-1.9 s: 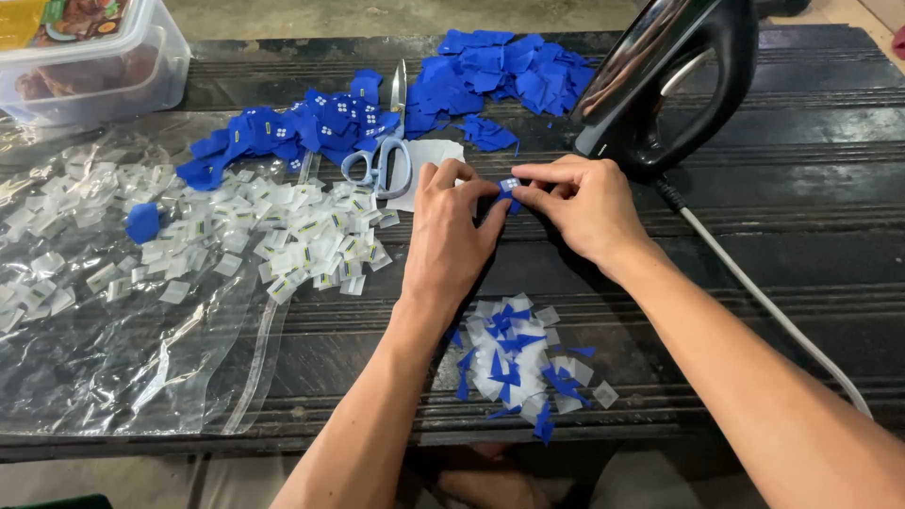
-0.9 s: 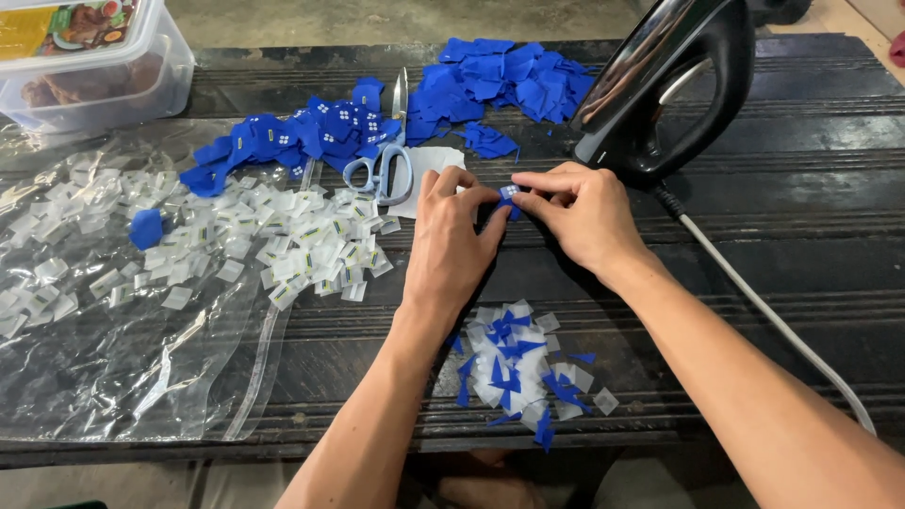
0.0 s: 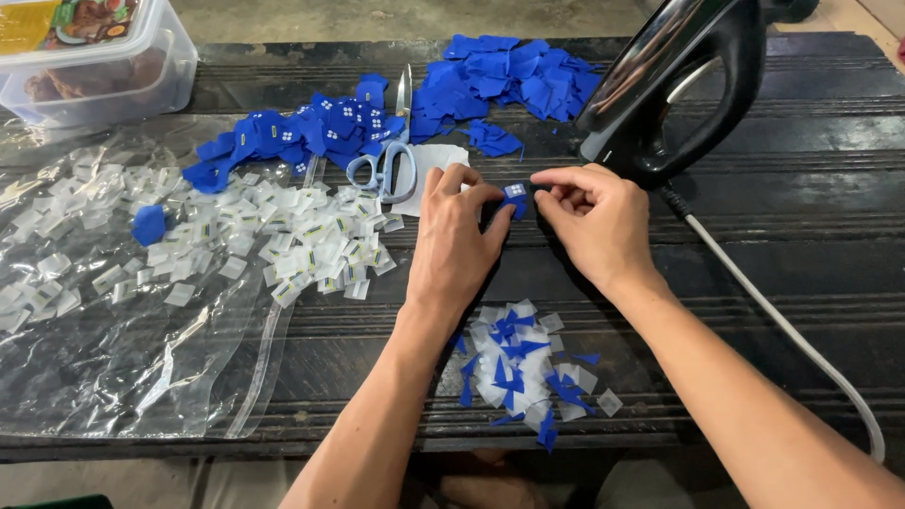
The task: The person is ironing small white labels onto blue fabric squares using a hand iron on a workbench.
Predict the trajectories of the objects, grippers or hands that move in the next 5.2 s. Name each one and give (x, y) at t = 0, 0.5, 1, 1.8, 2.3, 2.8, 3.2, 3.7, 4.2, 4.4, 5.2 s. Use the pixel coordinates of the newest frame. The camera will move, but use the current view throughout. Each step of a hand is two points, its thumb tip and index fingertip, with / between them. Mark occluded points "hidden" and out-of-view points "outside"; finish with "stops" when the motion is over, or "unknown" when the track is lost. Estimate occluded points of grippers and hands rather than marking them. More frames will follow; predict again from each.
white pressing cloth: (433, 167) (433, 167) (433, 167) (433, 167) (441, 173) (479, 158) (519, 187) (519, 198) (518, 200) (518, 199) (524, 202)
left hand: (511, 206)/(501, 200) (511, 207)/(502, 200) (511, 207)/(501, 200) (507, 207)/(500, 200) (478, 216)/(455, 176) (506, 190)/(509, 163) (547, 207)/(534, 171) (523, 215)/(500, 184) (521, 215)/(500, 190) stops
right hand: (538, 196)/(535, 177) (519, 194)/(512, 176) (518, 197)/(513, 180) (524, 204)/(527, 192) (527, 199)/(533, 191) (541, 163)/(522, 149) (544, 166)/(539, 171) (541, 187)/(549, 173) (529, 204)/(534, 187) (527, 204)/(533, 191) (683, 99)/(753, 117)

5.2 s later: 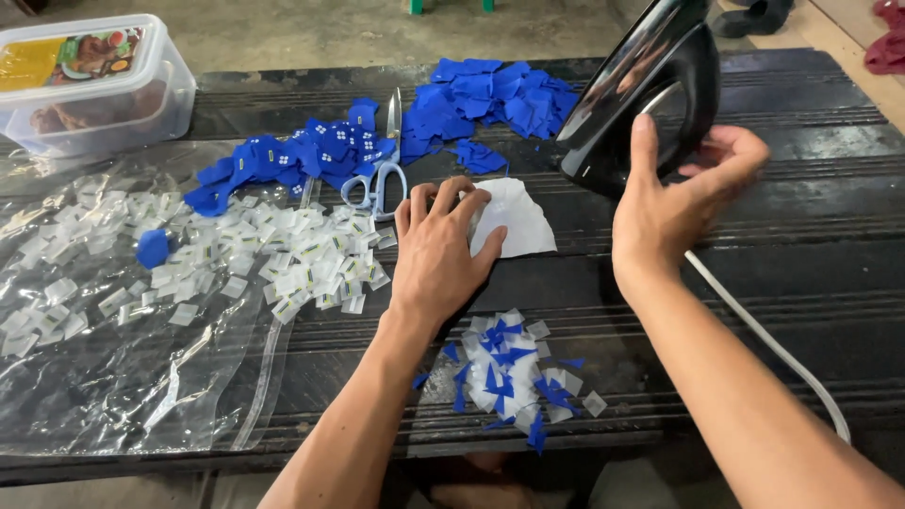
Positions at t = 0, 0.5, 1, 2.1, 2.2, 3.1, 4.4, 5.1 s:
black clothes iron: (643, 102) (648, 100) (645, 204) (632, 205) (629, 203) (648, 148) (652, 111) (652, 111)
white pressing cloth: (509, 218) (508, 218) (507, 217) (502, 220) (502, 219) (506, 217) (502, 210) (498, 201)
left hand: (502, 230)/(486, 202) (504, 235)/(487, 201) (506, 238)/(482, 197) (504, 243)/(480, 200) (504, 244)/(480, 199) (504, 239)/(481, 200) (511, 240)/(504, 238) (491, 213)/(485, 217)
right hand: (647, 123)/(709, 139) (683, 77)/(702, 103) (583, 149)/(651, 164) (582, 170)/(636, 171) (577, 172)/(633, 173) (635, 80)/(671, 103) (566, 204)/(574, 195) (510, 234)/(512, 223)

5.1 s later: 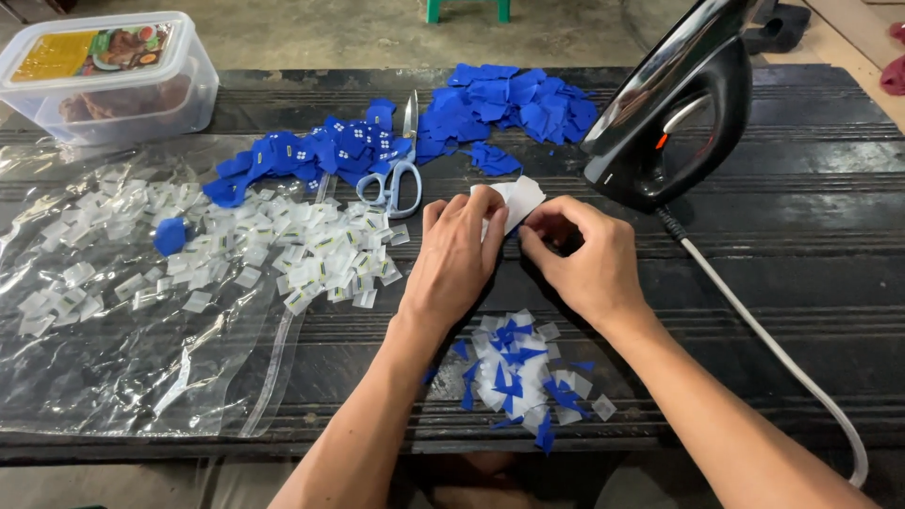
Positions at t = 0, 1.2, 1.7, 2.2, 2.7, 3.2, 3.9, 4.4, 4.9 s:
white pressing cloth: (512, 201) (473, 195) (454, 193) (439, 188) stops
small white transfer label: hidden (524, 209) (521, 211) (519, 210) (516, 212) (518, 209) (519, 211) (520, 213) (523, 232)
left hand: (505, 213)/(499, 216) (484, 199)/(463, 181) (476, 208)/(465, 211) (507, 224)/(498, 209) (506, 225)/(504, 212) (515, 224)/(512, 193) (515, 227)/(510, 181) (511, 228)/(506, 181) (501, 216)/(495, 182)
right hand: (522, 234)/(525, 224) (526, 227)/(530, 229) (530, 221)/(530, 220) (522, 225)/(535, 194) (520, 225)/(524, 208) (524, 220)/(521, 206) (528, 211)/(523, 205) (531, 209)/(526, 206) (530, 229)/(526, 231)

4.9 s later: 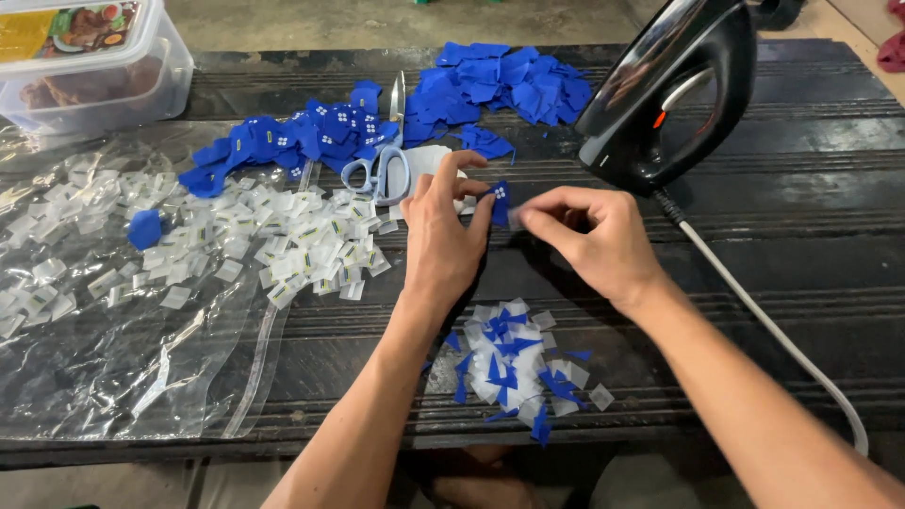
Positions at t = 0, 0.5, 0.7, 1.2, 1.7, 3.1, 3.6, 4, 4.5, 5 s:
blue fabric square: (499, 204) (498, 202) (498, 202) (499, 203) (485, 191) (399, 141) hidden hidden hidden hidden
small white transfer label: (515, 218) (522, 349) hidden hidden hidden hidden hidden hidden hidden hidden
left hand: (491, 201)/(485, 166) (488, 202)/(481, 170) (488, 202)/(482, 169) (494, 202)/(485, 167) (474, 184)/(459, 157) (390, 144)/(392, 132) (331, 99)/(331, 89) (359, 109)/(369, 99) (481, 197)/(483, 194) (480, 198)/(483, 200)
right hand: (522, 214)/(518, 216) (519, 347)/(518, 342) (526, 364)/(523, 340) (509, 193)/(526, 150) (496, 204)/(508, 188) (516, 227)/(511, 214) (521, 227)/(513, 217) (520, 230)/(511, 220) (515, 199)/(500, 185) (494, 153)/(501, 141)

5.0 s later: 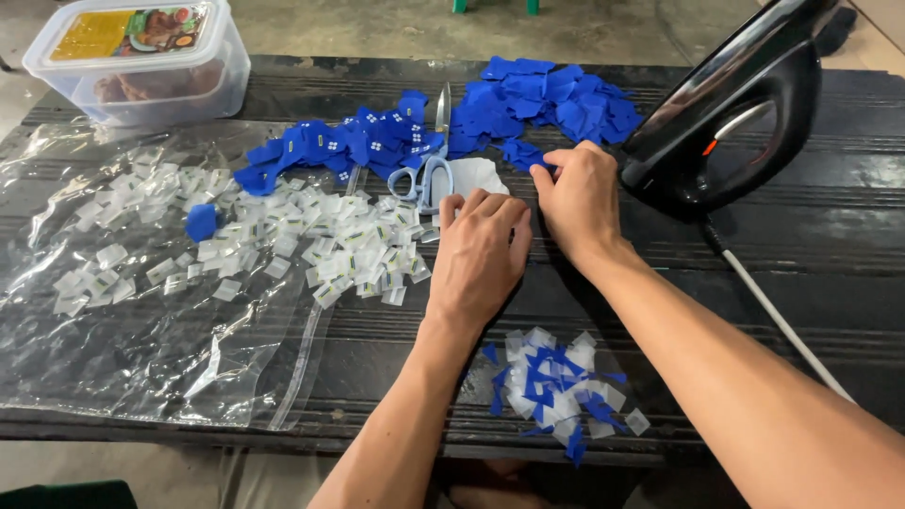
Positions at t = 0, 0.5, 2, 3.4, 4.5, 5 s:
blue fabric square: hidden hidden (539, 179) (555, 219) stops
left hand: (526, 215)/(528, 217) (526, 215)/(527, 217) (507, 217)/(524, 162) (522, 246)/(543, 231) (526, 247)/(545, 230) (403, 209)/(412, 179)
right hand: (537, 169)/(545, 157) (542, 158)/(545, 162) (557, 179)/(555, 185) (589, 230)/(573, 221) stops

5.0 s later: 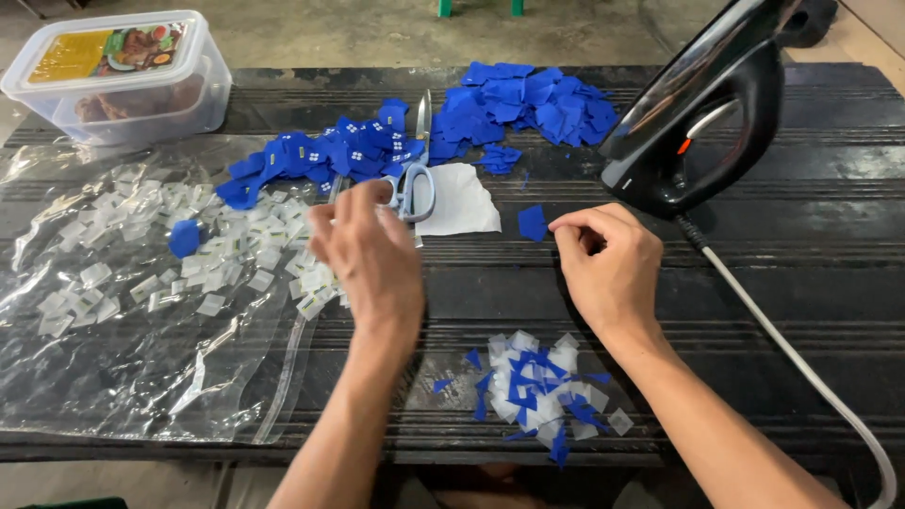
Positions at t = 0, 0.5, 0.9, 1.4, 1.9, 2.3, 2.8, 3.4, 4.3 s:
left hand: (382, 218)/(389, 188) (367, 227)/(350, 184) (416, 197)/(400, 155) (538, 235)/(532, 187) (534, 227)/(533, 203) (532, 229)/(534, 207) (526, 229)/(530, 221) (523, 230)/(524, 224) (527, 240)/(526, 235)
right hand: (570, 229)/(554, 229) (570, 227)/(554, 228) (562, 222)/(546, 220) (541, 218)/(540, 218) (544, 215)/(529, 208) (538, 223)/(536, 207) (534, 226)/(534, 209) (528, 235)/(533, 212) (542, 223)/(535, 200)

